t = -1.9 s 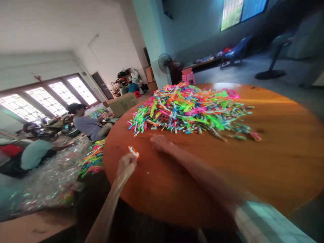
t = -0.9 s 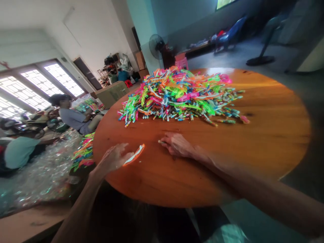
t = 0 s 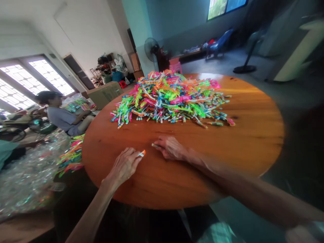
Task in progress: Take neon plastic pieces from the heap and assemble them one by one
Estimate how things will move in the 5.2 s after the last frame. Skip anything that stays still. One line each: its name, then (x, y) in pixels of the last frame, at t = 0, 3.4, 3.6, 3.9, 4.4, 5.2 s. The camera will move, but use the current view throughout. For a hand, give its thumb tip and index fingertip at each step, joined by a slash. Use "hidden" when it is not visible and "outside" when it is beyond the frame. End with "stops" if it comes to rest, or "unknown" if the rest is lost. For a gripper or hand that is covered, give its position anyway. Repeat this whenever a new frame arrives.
neon yellow plastic glasses frame: hidden (146, 137) (151, 140) (149, 154) (154, 152) (159, 142)
small plastic light module: hidden (170, 123) (169, 126) (168, 130) (168, 137) (168, 134)
left hand: (139, 158)/(143, 153) (149, 137)/(146, 145) (149, 142)/(149, 145) (148, 140)/(145, 136) (149, 152)/(151, 155) (157, 145)/(158, 147)
right hand: (157, 147)/(157, 149) (177, 127)/(174, 127) (175, 131)/(173, 130) (172, 133)/(169, 133) (170, 138)/(172, 138) (172, 137)/(170, 137)

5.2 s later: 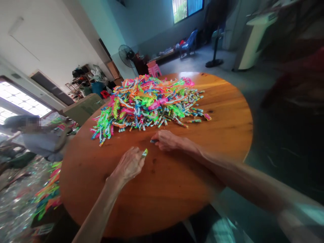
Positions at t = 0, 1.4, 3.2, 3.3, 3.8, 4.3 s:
neon yellow plastic glasses frame: (144, 153) (128, 160) hidden hidden hidden hidden
blue and white plastic glasses frame: hidden hidden (109, 149) (127, 160) (138, 157) (143, 155)
small plastic light module: (153, 142) (145, 155) hidden hidden hidden hidden
small plastic light module: hidden hidden hidden (157, 129) (149, 146) (148, 149)
left hand: (142, 157)/(144, 159) (139, 157)/(141, 164) (115, 152)/(114, 149) (126, 161)/(126, 157) (140, 160)/(141, 158) (141, 156)/(143, 159)
right hand: (158, 143)/(156, 144) (153, 160)/(152, 161) (164, 128)/(159, 125) (163, 131)/(159, 129) (156, 150)/(151, 149) (155, 152)/(153, 153)

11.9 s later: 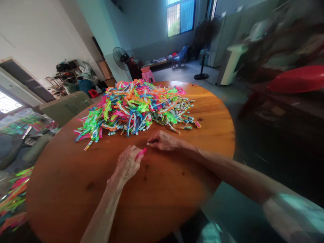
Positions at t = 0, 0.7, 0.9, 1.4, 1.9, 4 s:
pink plastic glasses frame: (139, 155) (133, 156) (131, 159) (129, 175) (122, 174) hidden
small plastic light module: (149, 144) (148, 149) (146, 154) (147, 168) (143, 164) hidden
left hand: (142, 153)/(142, 156) (141, 153)/(143, 157) (140, 156)/(141, 161) (138, 167)/(139, 176) (135, 170)/(135, 176) (134, 164)/(141, 151)
right hand: (152, 138)/(154, 142) (152, 148)/(156, 155) (150, 150)/(158, 158) (153, 168)/(150, 175) (149, 166)/(145, 171) (151, 165)/(141, 164)

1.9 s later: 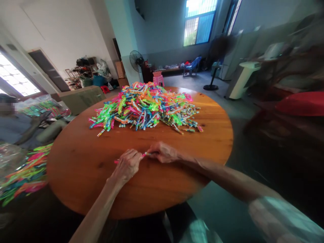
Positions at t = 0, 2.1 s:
left hand: (141, 156)/(140, 163) (142, 151)/(149, 141)
right hand: (153, 156)/(149, 160) (156, 153)/(148, 151)

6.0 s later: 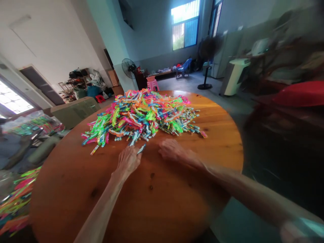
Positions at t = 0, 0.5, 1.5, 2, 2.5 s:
blue and white plastic glasses frame: (140, 150) (140, 169) (152, 159) (155, 156) (154, 155)
small plastic light module: (158, 144) (161, 151) (157, 158) (158, 157) hidden
left hand: (139, 154)/(139, 154) (127, 169)/(138, 160) (146, 165)/(146, 165) (148, 161)/(147, 166) (151, 161)/(148, 168)

